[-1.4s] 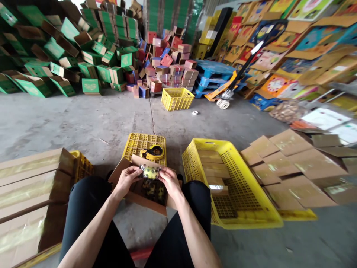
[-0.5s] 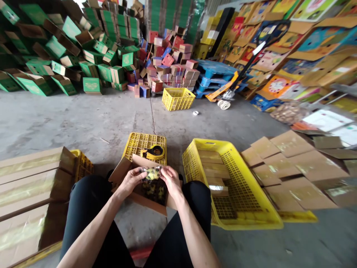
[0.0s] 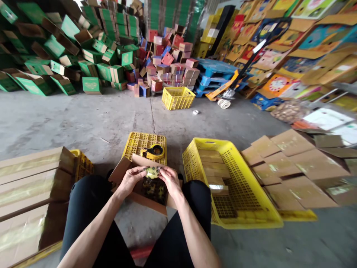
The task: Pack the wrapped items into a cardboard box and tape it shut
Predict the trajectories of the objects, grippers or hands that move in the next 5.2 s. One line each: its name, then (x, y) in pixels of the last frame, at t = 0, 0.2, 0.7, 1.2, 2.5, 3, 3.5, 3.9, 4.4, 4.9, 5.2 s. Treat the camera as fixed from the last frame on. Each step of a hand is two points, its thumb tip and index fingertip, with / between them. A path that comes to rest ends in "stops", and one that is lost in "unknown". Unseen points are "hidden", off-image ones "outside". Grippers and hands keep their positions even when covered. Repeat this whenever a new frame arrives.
left hand: (146, 172)/(147, 168) (146, 172)/(147, 168) (146, 172)/(145, 169) (148, 175)/(149, 167) (141, 165)/(144, 163) (149, 177)/(146, 159) (146, 170)/(147, 168) (145, 170)/(147, 169) (146, 172)/(147, 169) (144, 168)/(149, 171) (143, 167)/(147, 172)
right hand: (160, 169)/(160, 168) (160, 169)/(160, 168) (160, 169)/(161, 168) (161, 169)/(161, 168) (158, 171)/(156, 167) (160, 168)/(157, 173) (159, 168)/(158, 178) (158, 172)/(160, 173) (157, 173)/(156, 169) stops

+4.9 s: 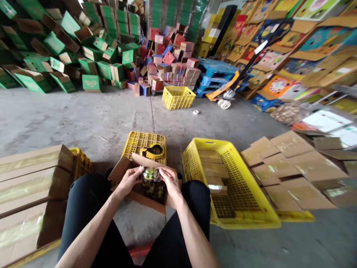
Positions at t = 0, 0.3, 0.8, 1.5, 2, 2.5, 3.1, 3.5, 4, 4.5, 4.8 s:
clear-wrapped yellow and dark item: (151, 174) (150, 173) (147, 172) (135, 172) hidden hidden (133, 176) stops
clear-wrapped yellow and dark item: hidden hidden hidden (148, 185) hidden hidden (149, 182) (150, 181) (148, 170) (149, 170) (150, 172)
left hand: (144, 167)/(148, 170) (143, 166)/(146, 171) (141, 165)/(144, 169) (130, 168)/(132, 166) (137, 180)/(146, 175) (137, 187)/(141, 182) (127, 174)/(130, 173) (144, 172)/(147, 168) (148, 177)/(149, 170) (148, 179)/(150, 169) (146, 174)/(149, 165)
right hand: (159, 169)/(158, 169) (160, 169)/(158, 168) (158, 169)/(155, 168) (151, 175)/(150, 177) (147, 182)/(145, 186) (146, 187)/(142, 187) (152, 174)/(151, 182) (158, 169)/(156, 174) (154, 171)/(152, 168) (155, 171)/(154, 173) (157, 168)/(154, 167)

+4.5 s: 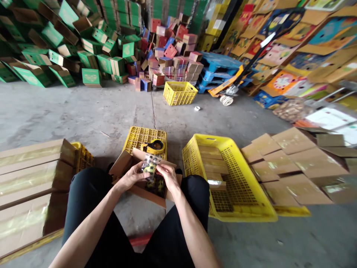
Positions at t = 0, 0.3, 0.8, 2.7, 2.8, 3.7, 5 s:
clear-wrapped yellow and dark item: (151, 165) (151, 166) (155, 167) (146, 181) stops
left hand: (150, 173)/(151, 163) (147, 168)/(150, 160) (141, 170)/(143, 163) unknown
right hand: (156, 166)/(155, 167) (159, 163)/(155, 162) (161, 162)/(157, 162) (161, 176)/(155, 172) (162, 178)/(158, 176) (156, 186)/(154, 185) (159, 171)/(156, 166)

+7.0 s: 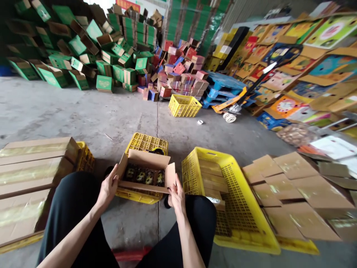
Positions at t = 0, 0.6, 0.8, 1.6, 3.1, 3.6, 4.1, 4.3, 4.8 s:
right hand: (171, 183)/(175, 173) (171, 182)/(171, 174) (170, 183)/(172, 174) (165, 182)/(167, 173) (161, 184)/(159, 176) (159, 184)/(157, 178) (159, 184)/(157, 180) stops

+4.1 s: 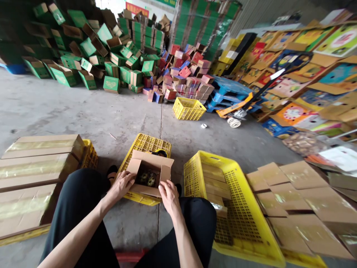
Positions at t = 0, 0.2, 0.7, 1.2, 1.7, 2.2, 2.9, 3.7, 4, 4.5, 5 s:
left hand: (132, 179)/(136, 175) (132, 179)/(136, 176) (133, 180)/(137, 176) (133, 179)/(138, 178) (134, 178)/(137, 180) (134, 176)/(135, 182) (132, 170)/(134, 176) (129, 177)/(126, 164) stops
right hand: (161, 185)/(160, 182) (161, 186)/(160, 182) (161, 187)/(159, 183) (159, 187)/(158, 184) (160, 185)/(156, 188) (169, 189)/(162, 185) (166, 193)/(162, 186) (166, 186)/(167, 185) (165, 185)/(168, 183) (165, 184)/(169, 179) (165, 180)/(173, 166)

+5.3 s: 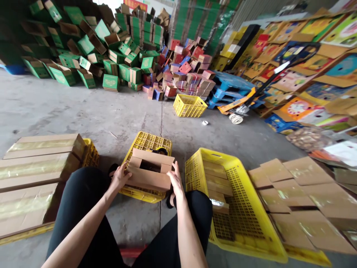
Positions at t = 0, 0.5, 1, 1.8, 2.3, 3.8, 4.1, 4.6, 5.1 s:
left hand: (130, 173)/(129, 162) (130, 173)/(129, 163) (129, 173)/(129, 162) (129, 173)/(131, 163) (129, 173)/(131, 164) (140, 178)/(141, 167) (148, 183)/(146, 169) (150, 183)/(146, 169) (139, 174)/(135, 163)
right hand: (169, 173)/(175, 160) (175, 165)/(171, 167) (169, 171)/(170, 171) (169, 174)/(170, 172) (169, 174)/(168, 174) (164, 175)/(162, 178) (163, 177)/(160, 175) (153, 177)/(162, 168) (155, 177)/(162, 168)

